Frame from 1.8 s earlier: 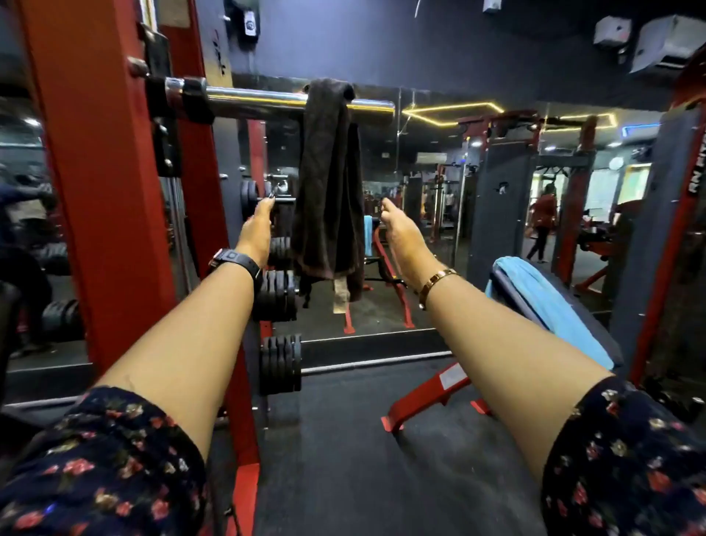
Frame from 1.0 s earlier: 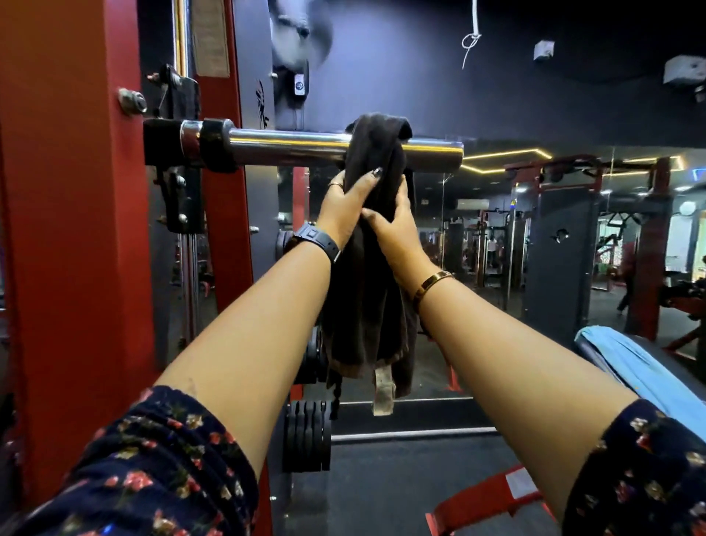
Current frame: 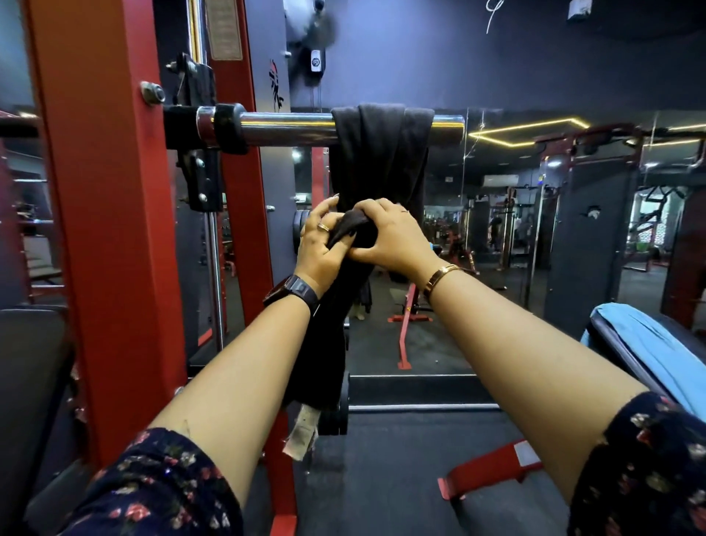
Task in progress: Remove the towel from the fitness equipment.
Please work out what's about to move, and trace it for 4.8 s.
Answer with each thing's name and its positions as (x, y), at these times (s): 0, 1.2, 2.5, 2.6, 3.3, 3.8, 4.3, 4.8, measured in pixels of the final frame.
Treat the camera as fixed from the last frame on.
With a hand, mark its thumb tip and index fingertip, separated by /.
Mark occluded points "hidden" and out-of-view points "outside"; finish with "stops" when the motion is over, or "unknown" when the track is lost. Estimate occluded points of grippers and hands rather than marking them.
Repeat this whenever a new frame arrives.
dark brown towel: (351, 260) (516, 404) (641, 381) (625, 367) (596, 353) (627, 321) outside outside
light blue towel: (651, 351) (651, 351) (651, 351) (651, 351) (686, 339) outside outside outside
left hand: (360, 230)/(349, 202) (538, 269)/(562, 303) (672, 312)/(659, 310) (652, 308)/(640, 307) (606, 307)/(586, 303) (643, 276)/(632, 271) outside outside
right hand: (349, 247)/(354, 209) (540, 296)/(554, 280) (659, 296)/(651, 302) (656, 294)/(649, 302) (632, 337)/(643, 331) (672, 287)/(668, 282) outside outside

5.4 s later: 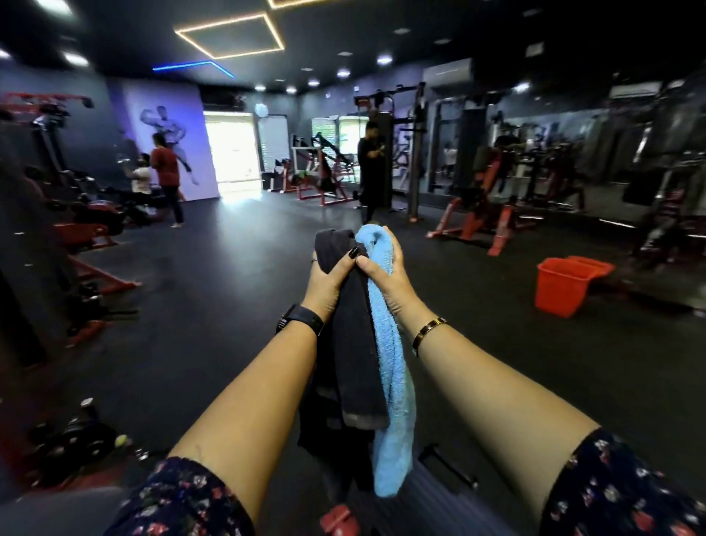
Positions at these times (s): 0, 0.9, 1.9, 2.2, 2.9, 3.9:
dark brown towel: (349, 354) outside outside outside outside outside
light blue towel: (390, 359) outside outside outside outside outside
left hand: (357, 255)/(344, 245) outside outside outside outside outside
right hand: (353, 259)/(374, 231) outside outside outside outside outside

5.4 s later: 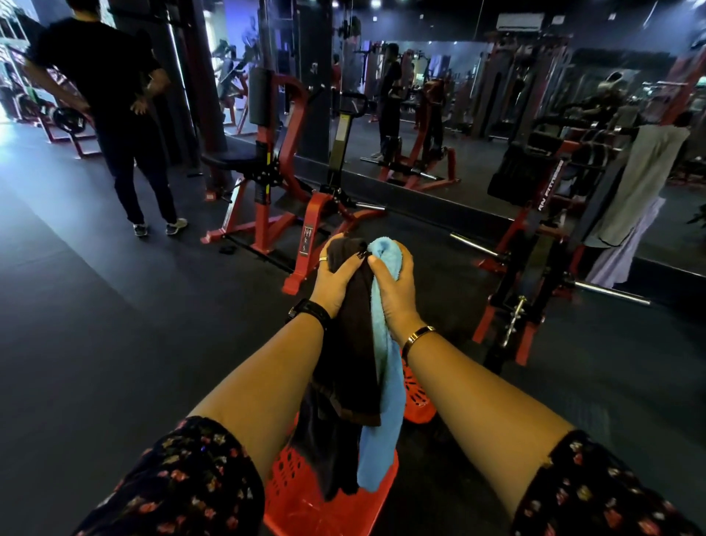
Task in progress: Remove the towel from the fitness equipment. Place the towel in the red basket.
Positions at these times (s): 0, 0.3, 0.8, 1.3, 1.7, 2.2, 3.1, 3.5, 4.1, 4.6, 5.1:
dark brown towel: (345, 359) (341, 336) (328, 373) (332, 408) (318, 442) (302, 459) (302, 459) hidden hidden hidden hidden
light blue towel: (386, 365) (375, 346) (356, 384) (360, 418) (350, 446) (329, 483) (329, 483) hidden hidden hidden hidden
left hand: (362, 259)/(351, 240) (355, 255)/(343, 241) (338, 303)/(331, 293) (339, 348)/(334, 335) (335, 380)/(331, 379) (325, 358)/(326, 368) (392, 265)/(396, 272) (454, 230)/(459, 233) (670, 269)/(655, 268) outside outside
right hand: (369, 260)/(388, 243) (359, 255)/(375, 243) (339, 299)/(352, 292) (344, 343)/(360, 338) (336, 387)/(350, 383) (337, 384)/(350, 385) (424, 285)/(433, 278) (498, 257)/(507, 249) outside outside outside

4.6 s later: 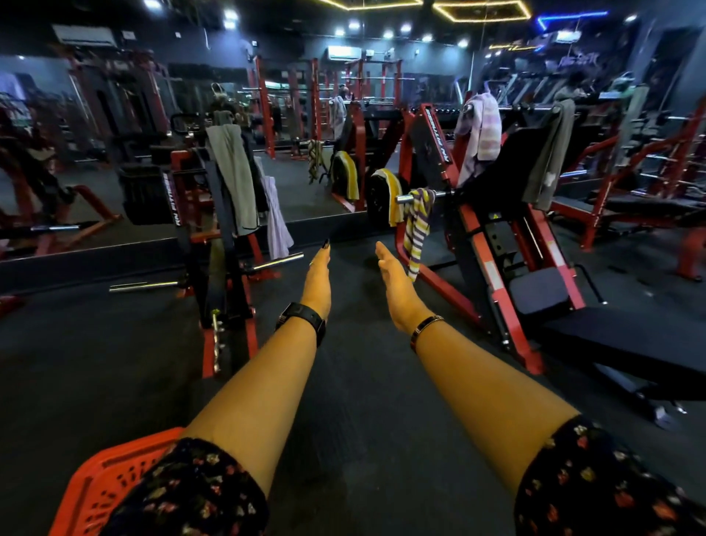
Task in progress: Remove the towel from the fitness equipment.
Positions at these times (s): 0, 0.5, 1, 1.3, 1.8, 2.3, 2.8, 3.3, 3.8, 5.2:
gray-green towel: (234, 178) (234, 178) (234, 178) (234, 178) (234, 178) (234, 178) (234, 178) (233, 184) (231, 189) (298, 179)
left hand: (326, 246)/(326, 248) (362, 206)/(358, 209) (366, 180)/(362, 184) (371, 168)/(364, 174) (352, 159)/(350, 162) (302, 151)/(297, 155) (275, 138)/(276, 142) (245, 139)/(240, 146) (238, 137)/(227, 137) (296, 126)/(288, 120)
right hand: (384, 253)/(379, 244) (404, 207)/(399, 204) (397, 182)/(393, 185) (395, 168)/(389, 172) (370, 159)/(364, 160) (318, 148)/(312, 151) (281, 143)/(273, 141) (254, 142)/(248, 136) (240, 142)/(236, 134) (296, 128)/(296, 126)

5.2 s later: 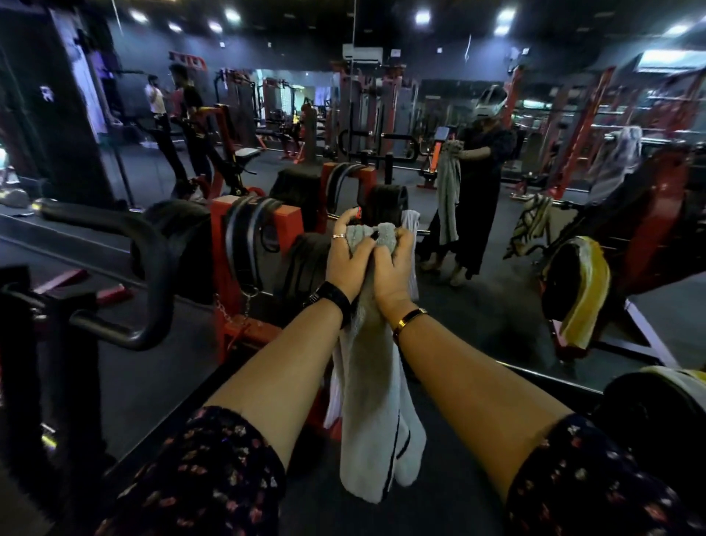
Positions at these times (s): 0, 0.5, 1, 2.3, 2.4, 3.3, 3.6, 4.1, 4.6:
gray-green towel: (373, 359) (389, 350) (356, 306) (362, 346) (361, 356) (363, 348) (360, 332) (344, 324) (367, 350)
lilac and white striped towel: (334, 398) (334, 398) (334, 398) (334, 398) (383, 302) (394, 300) (404, 287) (398, 276) (405, 287)
left hand: (374, 238)/(359, 208) (404, 248)/(375, 216) (365, 237)/(349, 218) (367, 281)/(349, 285) (365, 292)/(348, 293) (366, 285)/(350, 287) (367, 265)/(351, 264) (344, 248)/(333, 245) (360, 280)/(358, 275)
right hand: (375, 245)/(384, 234) (407, 234)/(405, 226) (368, 212)/(361, 210) (363, 270)/(357, 267) (365, 284)/(358, 276) (375, 279)/(367, 286) (371, 264)/(372, 260) (349, 230)/(345, 235) (354, 255)/(365, 267)

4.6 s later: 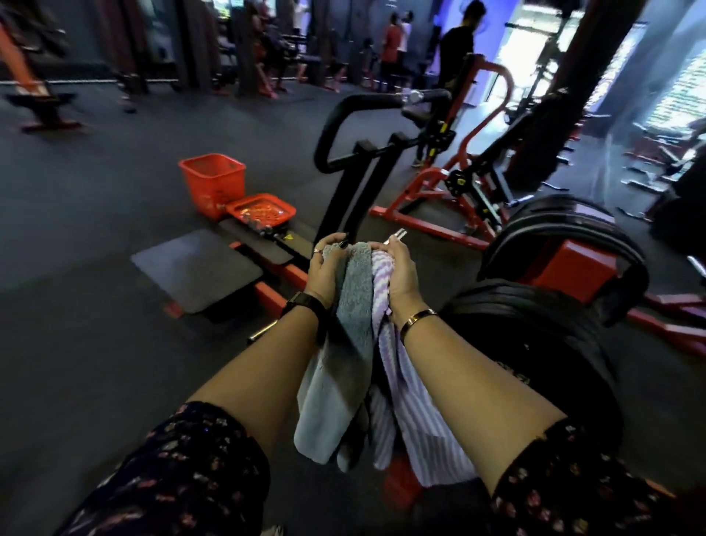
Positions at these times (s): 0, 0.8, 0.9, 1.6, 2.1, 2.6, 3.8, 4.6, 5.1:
gray-green towel: (340, 354) (95, 349) (72, 337) (9, 259) outside outside outside outside (36, 70)
lilac and white striped towel: (406, 376) (148, 313) (125, 304) (62, 244) (52, 185) outside outside outside (37, 59)
left hand: (346, 251)/(346, 241) (59, 227)/(64, 220) (23, 217)/(29, 209) outside outside outside outside outside (44, 35)/(51, 36)
right hand: (384, 238)/(367, 253) (112, 207)/(100, 232) (80, 197)/(64, 217) outside outside outside outside outside (59, 36)/(63, 43)

